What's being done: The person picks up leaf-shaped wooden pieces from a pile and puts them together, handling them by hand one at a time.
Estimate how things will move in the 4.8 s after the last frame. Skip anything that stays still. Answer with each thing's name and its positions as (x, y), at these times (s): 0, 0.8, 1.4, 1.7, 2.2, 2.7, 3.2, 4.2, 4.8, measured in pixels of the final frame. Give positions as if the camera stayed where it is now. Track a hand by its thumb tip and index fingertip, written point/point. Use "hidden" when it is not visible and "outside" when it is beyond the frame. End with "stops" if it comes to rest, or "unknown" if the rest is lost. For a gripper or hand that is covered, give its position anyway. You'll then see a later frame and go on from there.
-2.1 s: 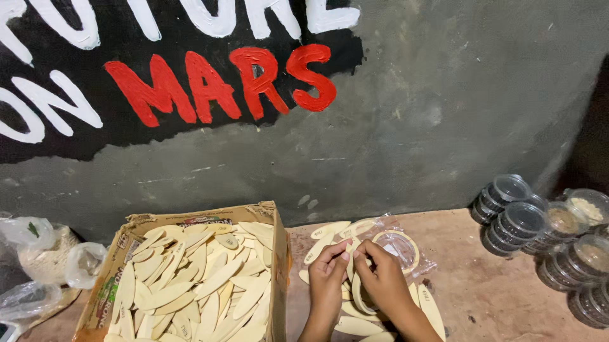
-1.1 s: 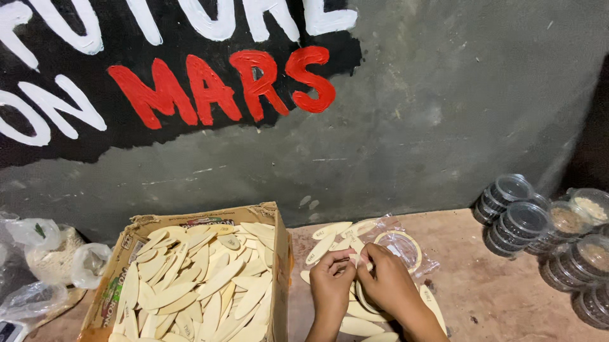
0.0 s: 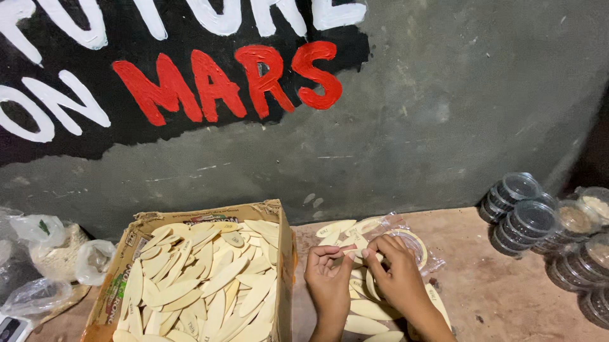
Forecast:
leaf-shaped wooden piece: (360, 255) (361, 256) (359, 256) (356, 253) (348, 250) (353, 253) (354, 254) (353, 254) (345, 252)
left hand: (351, 255)/(337, 253) (351, 256)/(335, 256) (360, 256)/(341, 249) (355, 253)/(354, 254) (342, 249)/(341, 253) (347, 250)/(345, 257) (349, 251)/(345, 256) (354, 252)/(348, 248) (342, 247)/(339, 247)

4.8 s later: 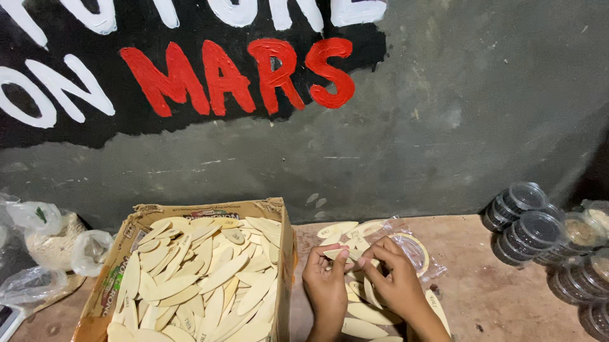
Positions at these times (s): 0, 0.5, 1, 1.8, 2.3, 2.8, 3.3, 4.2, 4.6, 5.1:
leaf-shaped wooden piece: (347, 255) (353, 258) (356, 258) (343, 257) (341, 254) (346, 256) (348, 257) (344, 255) (332, 252) (331, 255)
left hand: (345, 249)/(341, 249) (351, 253)/(346, 252) (351, 255)/(346, 253) (347, 252)/(348, 247) (342, 250)/(342, 244) (349, 253)/(350, 247) (352, 254)/(352, 248) (355, 254)/(357, 248) (342, 250)/(342, 241) (341, 252)/(343, 245)
right hand: (361, 259)/(364, 266) (364, 255)/(368, 266) (363, 254)/(376, 257) (351, 263)/(371, 250) (366, 258)/(365, 260) (364, 254)/(366, 262) (364, 253)/(368, 262) (363, 257)/(366, 267) (353, 267)/(360, 256) (361, 259)/(362, 267)

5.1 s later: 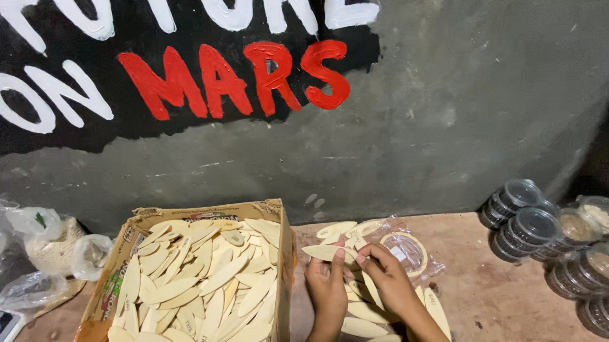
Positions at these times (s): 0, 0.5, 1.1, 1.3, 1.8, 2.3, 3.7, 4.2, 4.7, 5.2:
left hand: (341, 251)/(342, 244) (341, 251)/(342, 243) (341, 251)/(343, 244) (342, 252)/(342, 244) (355, 253)/(351, 246) stops

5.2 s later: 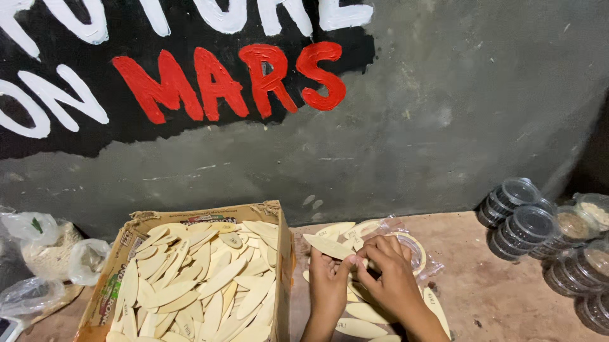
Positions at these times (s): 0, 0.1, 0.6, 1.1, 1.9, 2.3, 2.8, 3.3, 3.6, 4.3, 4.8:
leaf-shaped wooden piece: (329, 247) (330, 247) (331, 248) (330, 247) (333, 241) (339, 241) (346, 253) (339, 255) stops
left hand: (353, 257)/(334, 238) (352, 258)/(333, 235) (352, 259)/(333, 237) (349, 261)/(336, 237) (343, 263)/(349, 254) (339, 256)/(353, 248) (338, 264)/(346, 241) (257, 263)/(265, 251) (248, 282)/(232, 253) (236, 256)/(241, 244) (238, 262)/(238, 255)
right hand: (355, 262)/(359, 265) (354, 262)/(359, 265) (356, 264)/(363, 267) (355, 267)/(359, 268) (375, 250)/(378, 253) (375, 251)/(376, 253) (377, 252)/(379, 252) (381, 251)/(383, 245) (377, 252)/(377, 247) (345, 269)/(346, 265) (349, 263)/(353, 260)

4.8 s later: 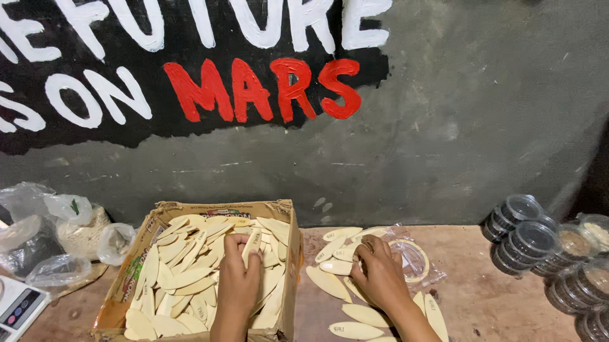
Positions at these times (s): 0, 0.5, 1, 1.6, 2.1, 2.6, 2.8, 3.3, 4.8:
leaf-shaped wooden piece: (251, 248) (351, 253) (341, 256) (352, 261) (353, 262) (349, 261) (347, 257) (338, 255) (355, 258)
left hand: (252, 252)/(252, 246) (351, 257)/(353, 257) (354, 259)/(351, 256) (356, 267)/(352, 259) (353, 267)/(351, 259) (352, 267)/(350, 259) (348, 263)/(347, 257) (351, 256)/(347, 263) (355, 261)/(360, 273)
right hand: (354, 264)/(359, 262) (377, 244)/(372, 245) (356, 262)/(357, 265) (360, 264)/(361, 263) (360, 263)/(361, 261) (365, 273)/(362, 269) (362, 263)/(360, 267) (354, 258)/(358, 266) (362, 258)/(360, 263)

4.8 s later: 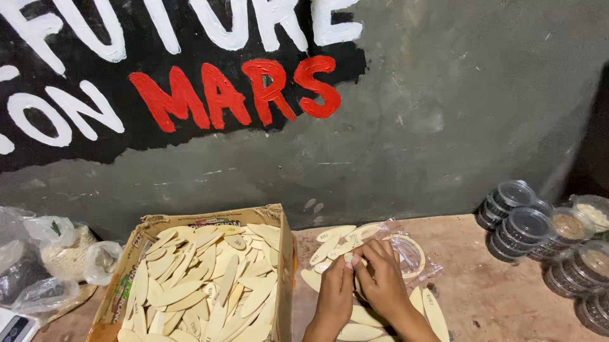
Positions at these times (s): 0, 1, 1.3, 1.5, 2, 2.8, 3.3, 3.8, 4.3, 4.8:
left hand: (348, 261)/(354, 273) (350, 266)/(359, 272) (346, 259)/(345, 280) (346, 259)/(357, 266) (348, 262)/(357, 249) (347, 263)/(356, 249) (351, 265)/(359, 247) (349, 263)/(356, 270) (344, 260)/(350, 261) (348, 262)/(354, 260)
right hand: (355, 257)/(354, 263) (354, 259)/(357, 264) (352, 262)/(357, 266) (353, 265)/(359, 268) (360, 271)/(363, 274) (357, 260)/(361, 270) (360, 258)/(360, 244) (357, 271)/(365, 262) (360, 261)/(361, 266) (361, 256)/(367, 263)

